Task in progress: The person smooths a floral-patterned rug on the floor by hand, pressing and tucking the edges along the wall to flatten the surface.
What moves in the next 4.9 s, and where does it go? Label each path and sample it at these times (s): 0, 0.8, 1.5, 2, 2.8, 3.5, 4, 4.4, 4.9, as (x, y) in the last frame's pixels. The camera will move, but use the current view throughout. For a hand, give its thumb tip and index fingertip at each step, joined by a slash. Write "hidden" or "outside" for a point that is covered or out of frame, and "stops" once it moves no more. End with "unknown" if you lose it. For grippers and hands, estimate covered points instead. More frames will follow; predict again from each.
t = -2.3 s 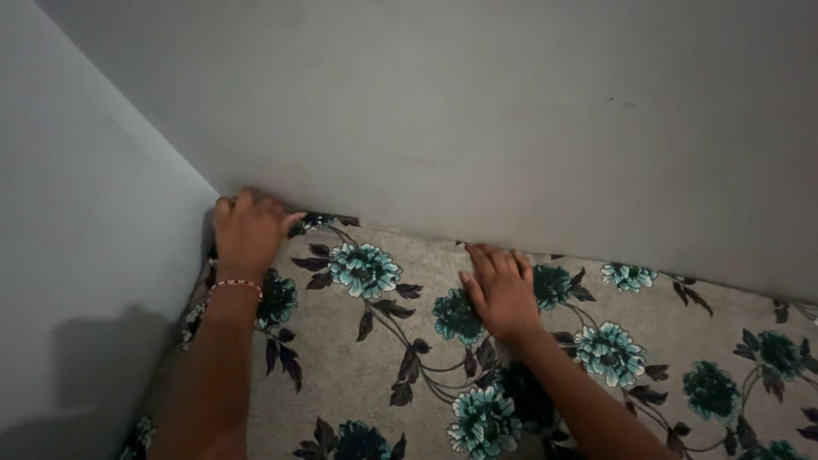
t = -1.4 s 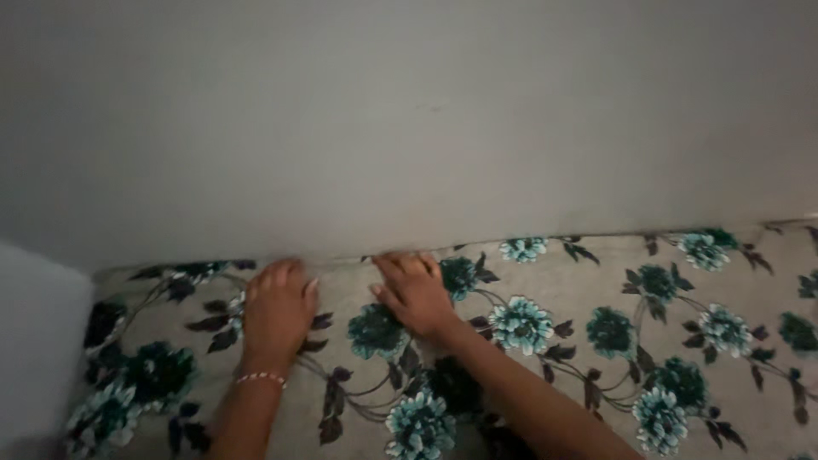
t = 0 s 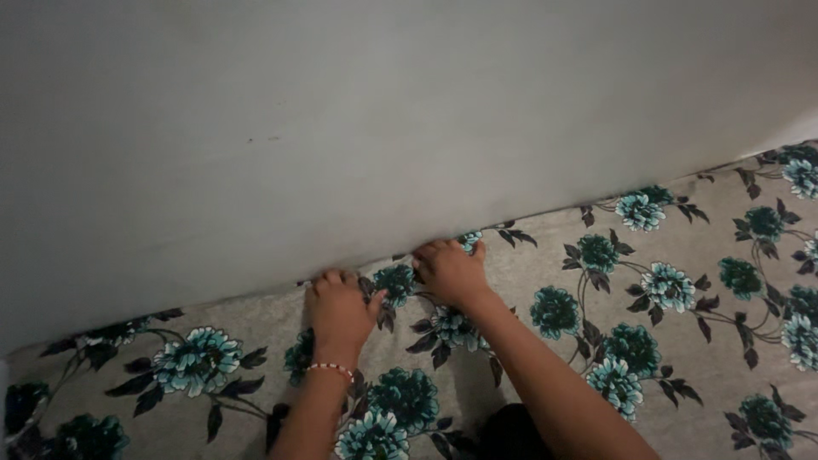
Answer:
floral-patterned rug: (447, 351) (456, 351) (443, 356) (401, 367) (378, 379) (345, 394) (324, 401) (317, 409) (284, 414)
left hand: (384, 293)/(347, 277) (413, 289)/(387, 259) (363, 281)/(358, 269) (277, 308)/(268, 293) (296, 313)/(281, 291) (207, 328)/(189, 315) (172, 335)/(137, 319) (173, 337)/(151, 324) (135, 333)/(107, 324)
right hand: (418, 264)/(419, 252) (442, 249)/(444, 244) (439, 260)/(440, 248) (377, 290)/(363, 267) (347, 302)/(329, 277) (342, 304)/(326, 276) (345, 301)/(331, 277) (248, 337)/(248, 305) (192, 338)/(185, 314)

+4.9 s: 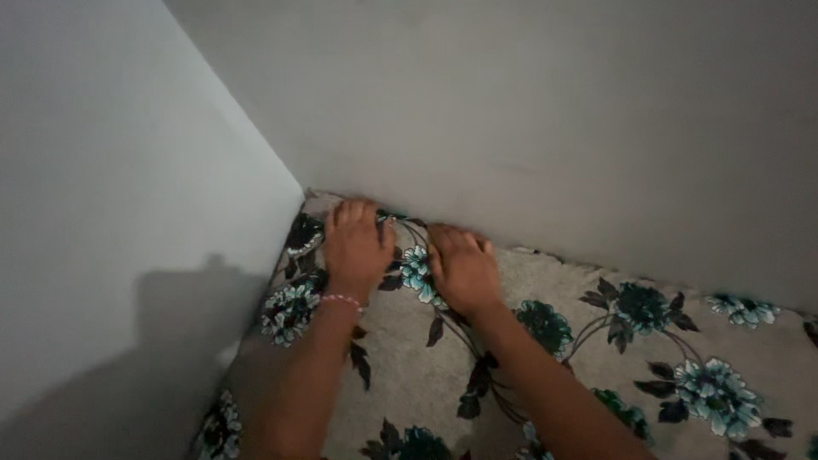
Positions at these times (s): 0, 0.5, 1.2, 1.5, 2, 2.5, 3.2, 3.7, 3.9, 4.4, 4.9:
floral-patterned rug: (473, 358) (466, 358) (471, 359) (484, 366) (497, 370) (511, 375) (601, 385) (600, 377) (604, 380) (624, 382) (676, 404)
left hand: (390, 222)/(371, 203) (360, 220)/(338, 199) (370, 220)/(352, 210) (410, 230)/(399, 213) (449, 249)/(433, 233) (454, 261)/(454, 229) (475, 265)/(482, 244) (482, 264)/(486, 246) (491, 271)/(492, 260) (499, 259)/(497, 255) (500, 275)/(507, 255)
right hand: (432, 250)/(432, 227) (434, 250)/(435, 228) (433, 254)/(434, 232) (432, 253)/(432, 226) (447, 255)/(440, 227) (462, 267)/(463, 234) (488, 271)/(494, 246) (503, 273)/(519, 249) (502, 279)/(514, 253) (511, 279)/(517, 255) (550, 291)/(548, 260)

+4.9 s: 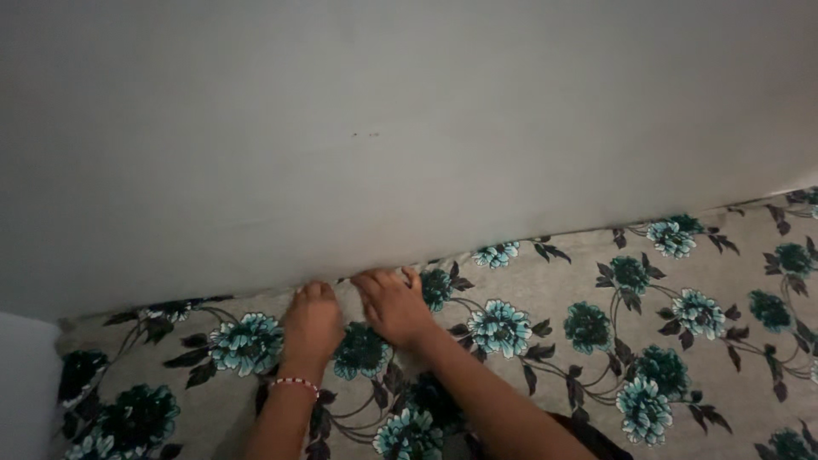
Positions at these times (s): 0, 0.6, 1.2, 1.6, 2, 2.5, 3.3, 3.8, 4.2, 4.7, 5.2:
floral-patterned rug: (492, 348) (458, 353) (450, 358) (447, 355) (450, 358) (452, 358) (454, 361) (468, 352) (473, 357) (489, 360) (493, 363)
left hand: (327, 311)/(328, 289) (354, 311)/(358, 282) (371, 301)/(373, 270) (376, 294)/(377, 273) (382, 290)/(379, 278) (382, 287)/(379, 280) (416, 294)/(412, 271) (431, 296)/(423, 267) (426, 276)/(423, 272) (424, 280)/(421, 267) (420, 276)/(417, 263)
right hand: (368, 305)/(357, 280) (393, 276)/(384, 269) (387, 290)/(380, 274) (398, 289)/(397, 275) (402, 291)/(400, 275) (428, 286)/(417, 267) (436, 279)/(432, 272) (435, 282)/(430, 268) (453, 264)/(440, 258) (453, 288)/(453, 260) (457, 285)/(455, 259)

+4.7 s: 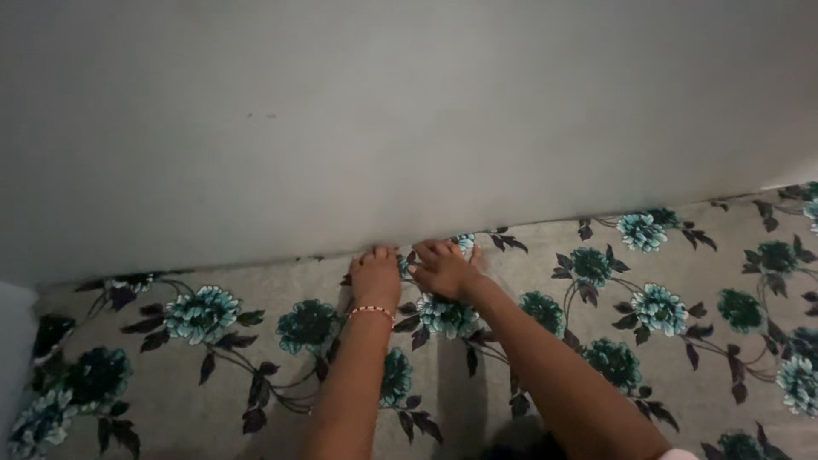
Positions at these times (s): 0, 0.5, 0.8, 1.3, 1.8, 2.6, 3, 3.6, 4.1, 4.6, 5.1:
floral-patterned rug: (447, 345) (452, 348) (468, 355) (464, 347) (441, 355) outside (324, 440) (355, 389) (414, 355) (469, 339) (504, 333)
left hand: (391, 264)/(390, 251) (388, 259)/(388, 247) (385, 264)/(382, 248) (388, 267)/(382, 249) (396, 265)/(386, 249) (380, 370)/(353, 326) (242, 396)/(178, 367) (253, 341)/(221, 311) (215, 301)/(176, 285) (428, 274)/(419, 251) (451, 270)/(434, 246)
right hand: (412, 272)/(419, 245) (415, 270)/(419, 244) (418, 279)/(418, 245) (419, 281)/(419, 247) (419, 280)/(422, 246) (424, 269)/(429, 242) (423, 268)/(428, 242) (427, 273)/(430, 245) (423, 275)/(425, 245) (447, 271)/(444, 245) (473, 256)/(474, 240)

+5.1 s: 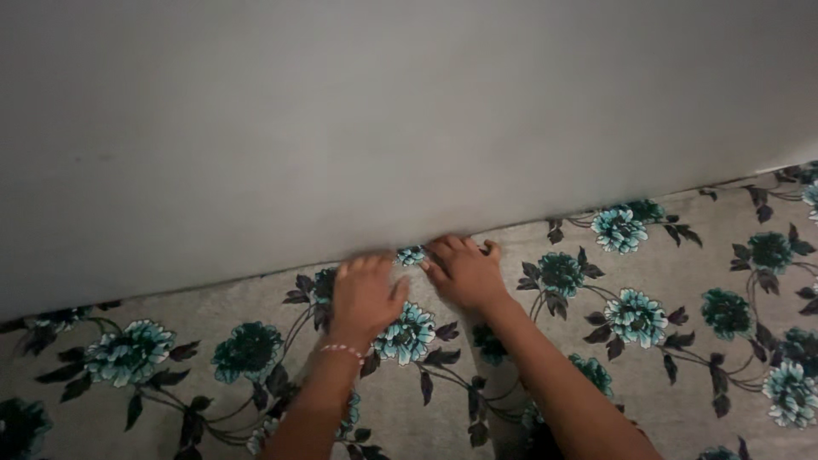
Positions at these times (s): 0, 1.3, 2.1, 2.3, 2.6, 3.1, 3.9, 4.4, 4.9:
floral-patterned rug: (460, 348) (481, 340) (483, 350) (483, 343) (496, 332) (502, 330) (482, 335) (479, 341) (472, 350)
left hand: (403, 282)/(386, 254) (419, 275)/(401, 248) (417, 278)/(406, 246) (424, 277)/(418, 244) (453, 274)/(442, 243) (459, 275)/(442, 240) (397, 268)/(394, 252) stops
right hand: (426, 266)/(429, 246) (503, 231)/(504, 230) (423, 259)/(425, 244) (431, 262)/(429, 245) (482, 253)/(481, 237) (483, 249)/(480, 236) (470, 245)/(467, 235) (423, 265)/(425, 246) (404, 266)/(408, 250)

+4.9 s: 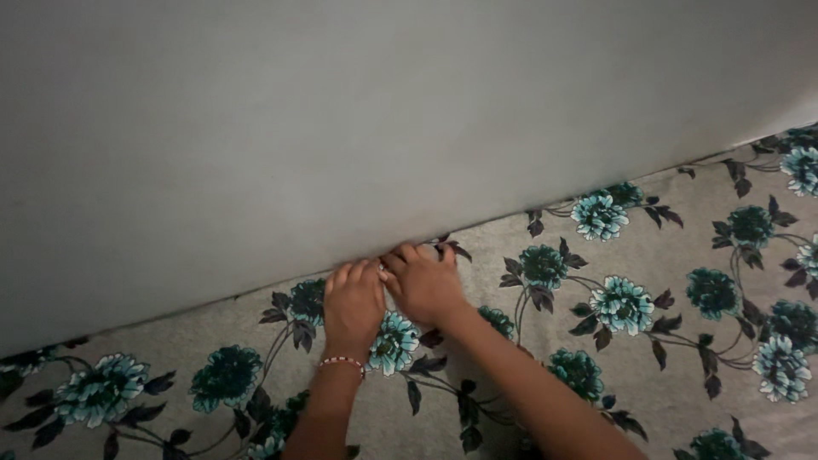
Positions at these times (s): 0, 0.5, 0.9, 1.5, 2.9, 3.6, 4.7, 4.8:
floral-patterned rug: (460, 355) (473, 347) (486, 338) (486, 339) (494, 345) (513, 337) (514, 333) (517, 331)
left hand: (379, 277)/(374, 260) (407, 277)/(400, 256) (428, 270)/(413, 247) (453, 274)/(439, 240) (479, 276)/(472, 230) (477, 282)/(470, 235) (483, 281)/(485, 232) (475, 269)/(478, 234)
right hand: (383, 275)/(387, 258) (408, 266)/(402, 252) (437, 264)/(435, 240) (453, 259)/(443, 246) (498, 236)/(489, 222) (488, 240)/(522, 219) (510, 239)/(513, 222) (517, 238)/(511, 222)

